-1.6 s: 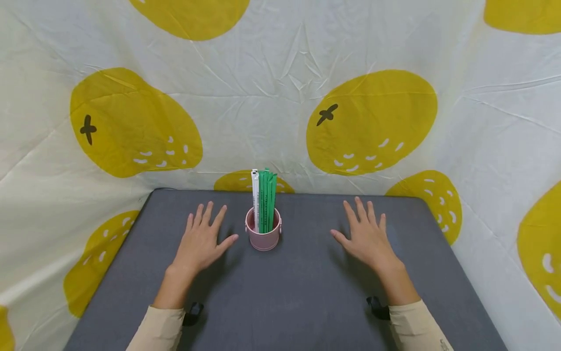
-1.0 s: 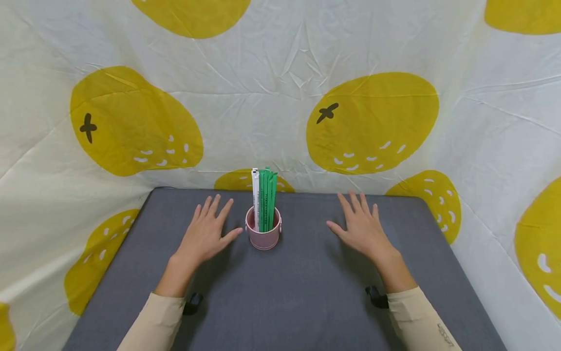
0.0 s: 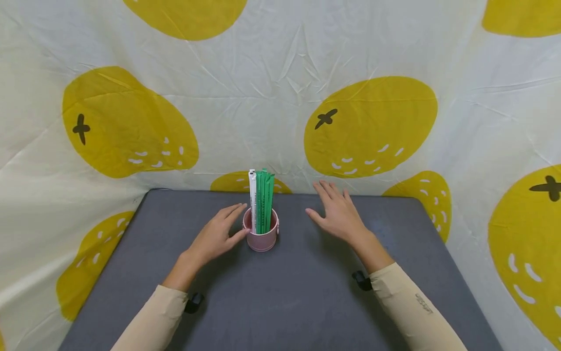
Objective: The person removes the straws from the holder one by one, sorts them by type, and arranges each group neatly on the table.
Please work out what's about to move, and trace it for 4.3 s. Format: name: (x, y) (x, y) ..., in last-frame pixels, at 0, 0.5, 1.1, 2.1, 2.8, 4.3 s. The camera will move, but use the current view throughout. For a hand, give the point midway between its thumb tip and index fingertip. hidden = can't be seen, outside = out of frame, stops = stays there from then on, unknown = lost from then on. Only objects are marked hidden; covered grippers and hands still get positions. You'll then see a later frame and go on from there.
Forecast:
green wrapped straw: hidden hidden hidden (270, 203) (275, 197) (318, 188)
right hand: (317, 197) (303, 197) (285, 195) (276, 192) (280, 185) (327, 166)

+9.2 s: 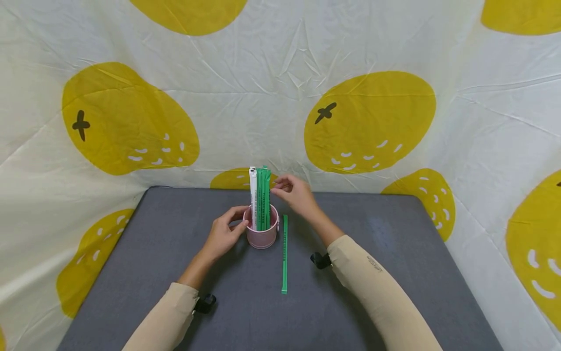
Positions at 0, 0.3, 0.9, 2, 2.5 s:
green wrapped straw: (268, 200) (268, 200) (267, 201) (274, 192) (289, 173)
right hand: (279, 187) (275, 186) (272, 188) (281, 173) (296, 154)

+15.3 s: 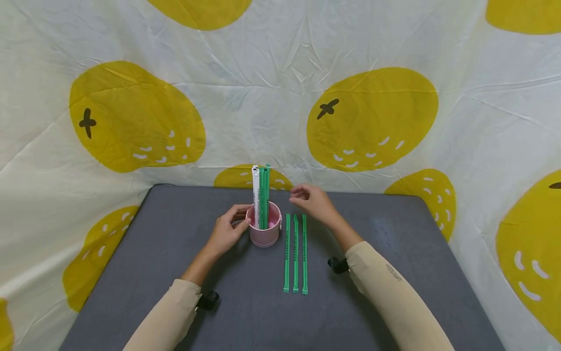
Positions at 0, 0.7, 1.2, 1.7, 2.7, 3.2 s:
green wrapped straw: (267, 197) (267, 197) (268, 196) (271, 193) (288, 174) (304, 170)
right hand: (296, 197) (274, 179) (272, 179) (277, 175) (298, 151) (312, 145)

